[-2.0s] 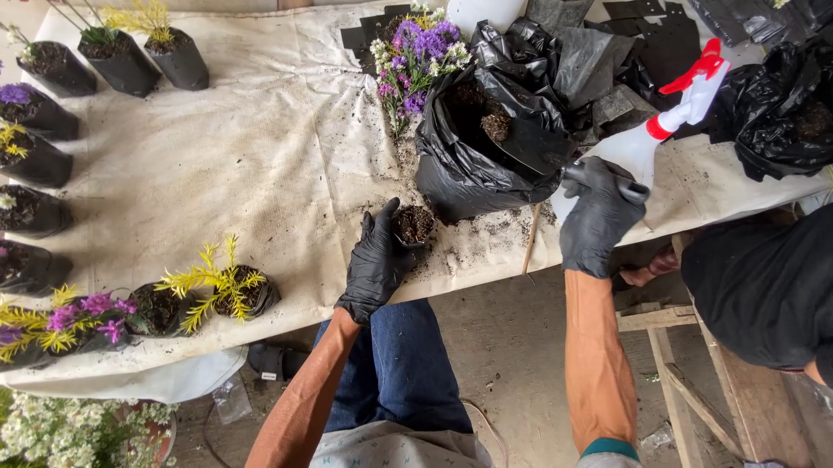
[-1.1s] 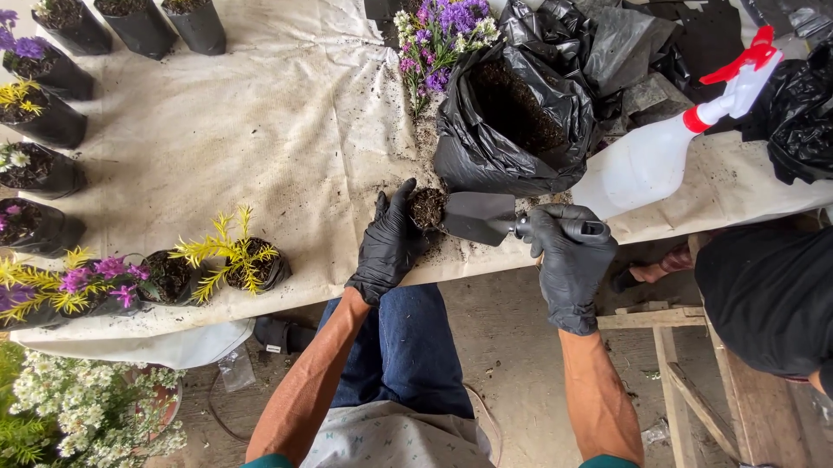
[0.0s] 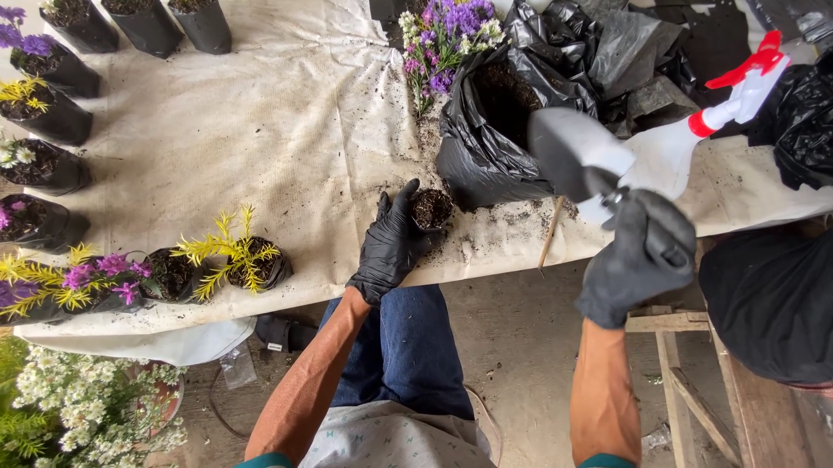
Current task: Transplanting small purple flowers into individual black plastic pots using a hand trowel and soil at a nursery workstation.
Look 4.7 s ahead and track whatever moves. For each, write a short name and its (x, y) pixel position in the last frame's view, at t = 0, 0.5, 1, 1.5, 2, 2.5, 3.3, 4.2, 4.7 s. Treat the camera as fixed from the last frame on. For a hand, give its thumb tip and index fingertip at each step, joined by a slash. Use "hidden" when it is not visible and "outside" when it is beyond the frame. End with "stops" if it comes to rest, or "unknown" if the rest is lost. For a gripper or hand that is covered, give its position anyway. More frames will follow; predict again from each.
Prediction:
black hand trowel: (594, 172) (481, 241) (483, 238) (483, 249) (489, 240) (544, 148) (559, 167) stops
small black plastic pot with soil: (429, 212) (421, 215) (421, 214) (421, 212) (421, 215) (425, 213) (390, 198) stops
thin wooden stick: (551, 233) (551, 233) (551, 233) (551, 233) (551, 233) (551, 233) (551, 260) (309, 176) (375, 160)
left hand: (440, 235)/(416, 181) (436, 240)/(409, 178) (439, 233)/(410, 176) (437, 237)/(412, 180) (437, 237)/(412, 180) (441, 232)/(412, 177) (401, 223)/(367, 168) (412, 219)/(369, 156) (419, 214)/(367, 152)
right hand: (631, 197)/(644, 193) (513, 255)/(516, 251) (516, 249)/(518, 252) (514, 263)/(515, 261) (526, 256)/(531, 250) (541, 160)/(569, 143) (563, 234)/(567, 224) (405, 157)/(411, 161) (397, 165)/(401, 164)

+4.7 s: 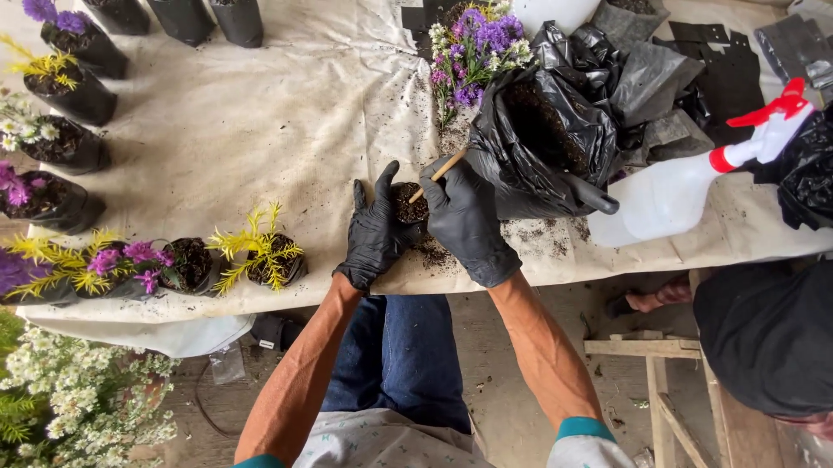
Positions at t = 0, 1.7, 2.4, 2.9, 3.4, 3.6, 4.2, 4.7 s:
left hand: (437, 224)/(390, 159) (430, 229)/(396, 165) (428, 228)/(400, 164) stops
right hand: (424, 175)/(428, 175) (402, 177)/(409, 187) (452, 170)/(462, 197) (412, 178)/(419, 186) (409, 178)/(421, 192) (411, 179)/(424, 192) (422, 178)/(428, 188) (411, 173)/(420, 184)

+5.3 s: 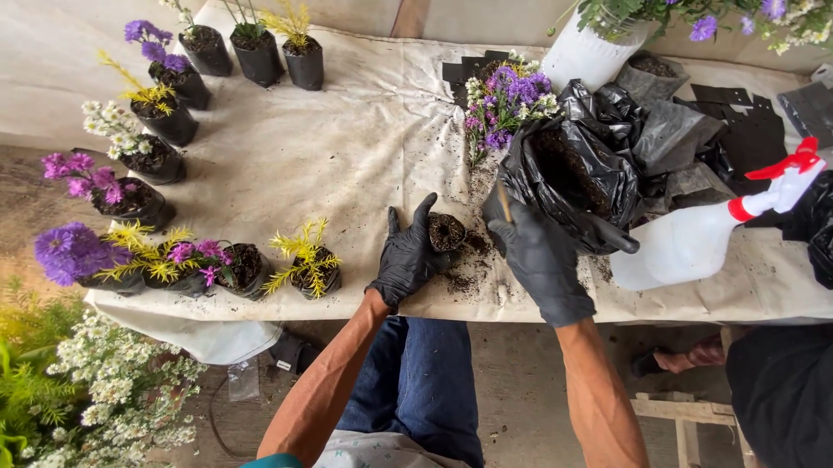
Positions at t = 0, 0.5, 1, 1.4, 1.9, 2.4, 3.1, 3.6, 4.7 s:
thin wooden stick: (505, 205) (481, 248) stops
bunch of mixed cut flowers: (508, 101) (508, 101) (510, 96) (517, 85) (520, 89) (511, 99) (510, 95) (506, 93) (510, 108)
left hand: (458, 259)/(433, 195) (460, 259)/(433, 196) (466, 258)/(434, 195) (466, 256)/(436, 193) (462, 259)/(444, 195) (461, 261)/(448, 199) (462, 259)/(444, 200) (463, 258)/(445, 200) (437, 223)/(415, 189)
right hand: (490, 229)/(503, 210) (463, 190)/(467, 179) (463, 137)/(472, 128) (489, 107)/(493, 100) (495, 116)/(502, 106) (549, 92)/(575, 87) (477, 136)/(474, 107) (493, 122)/(497, 120) (548, 182)/(551, 173)

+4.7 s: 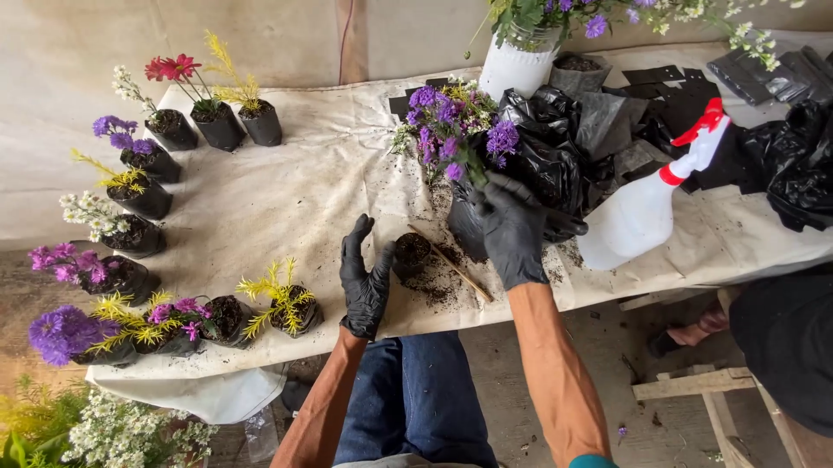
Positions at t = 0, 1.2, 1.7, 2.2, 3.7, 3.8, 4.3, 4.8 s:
thin wooden stick: (452, 264) (442, 254) (448, 260) (449, 262) (485, 266) (485, 270) (473, 273) (470, 274)
purple flower sprig: (445, 140) (403, 198) (414, 210) (414, 217) (409, 218) stops
left hand: (394, 239)/(370, 213) (415, 222)/(411, 209) (415, 233)/(410, 221) (418, 235)/(412, 228) (411, 240)/(410, 232) stops
right hand: (486, 182)/(489, 173) (470, 267)/(469, 258) (469, 276)/(470, 266) (470, 286)/(472, 282) (504, 272)/(502, 269) (503, 275)/(503, 271) (487, 281)/(487, 277) (488, 278)/(487, 277)

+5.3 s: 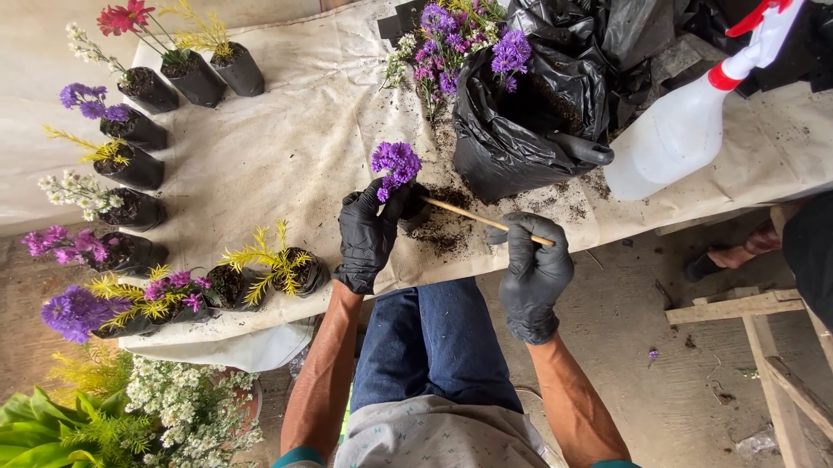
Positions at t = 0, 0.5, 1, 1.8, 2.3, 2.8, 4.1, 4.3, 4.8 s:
small black plastic pot with soil: (413, 208) (414, 207) (412, 208) (412, 206) (408, 204) (413, 204) (374, 184) (374, 175) (282, 71)
thin wooden stick: (487, 220) (467, 207) (473, 223) (463, 198) (432, 219) stops
purple flower sprig: (396, 166) (398, 168) (395, 167) (401, 167) (398, 169) (402, 168) (346, 156) (353, 145) (253, 7)
left hand: (403, 190)/(404, 177) (400, 195)/(395, 183) (402, 194)/(400, 182) (411, 194)/(399, 175) (408, 220)/(380, 193) (399, 218)/(381, 196) (365, 210)/(353, 192) (364, 211)/(348, 193) (370, 216)/(349, 198)
right hand: (511, 223)/(508, 221) (486, 213)/(485, 210) (497, 225)/(495, 224) (479, 214)/(477, 212) (437, 230)/(452, 191) (396, 218)/(418, 174) (359, 197)/(377, 166) (351, 187)/(369, 156) (273, 85)/(282, 58)

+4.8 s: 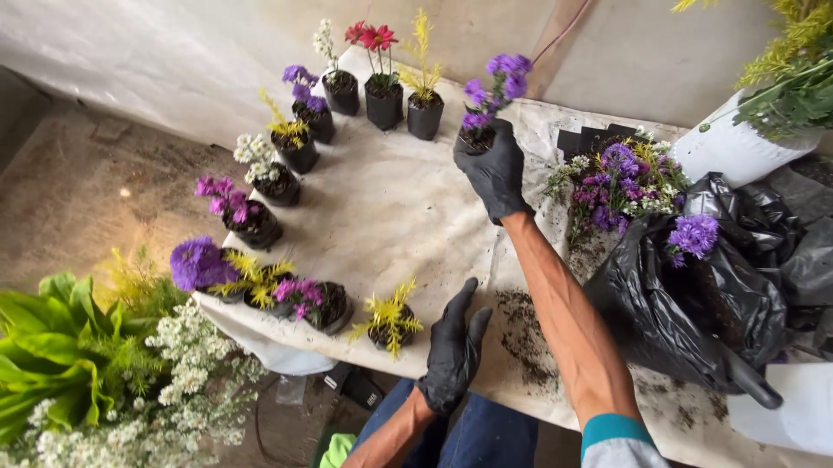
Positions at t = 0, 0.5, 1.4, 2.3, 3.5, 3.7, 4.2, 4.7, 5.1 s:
small black plastic pot with soil: (476, 139) (463, 117) (464, 126) stops
purple flower sprig: (497, 86) (473, 65) stops
left hand: (486, 312)/(473, 281) (485, 301)/(476, 274) (485, 299)/(479, 273) (494, 310)/(491, 289) (500, 314)/(498, 293) (499, 312)/(497, 294) (502, 308)/(502, 293) (502, 310)/(501, 293) (513, 365)/(520, 338)
right hand: (459, 144)/(479, 127) (448, 126)/(467, 107) (459, 172)/(505, 136) (517, 306)/(530, 291) (802, 286)/(810, 258) (812, 295)/(791, 290) (790, 288)/(779, 284) outside (647, 450)/(649, 442)

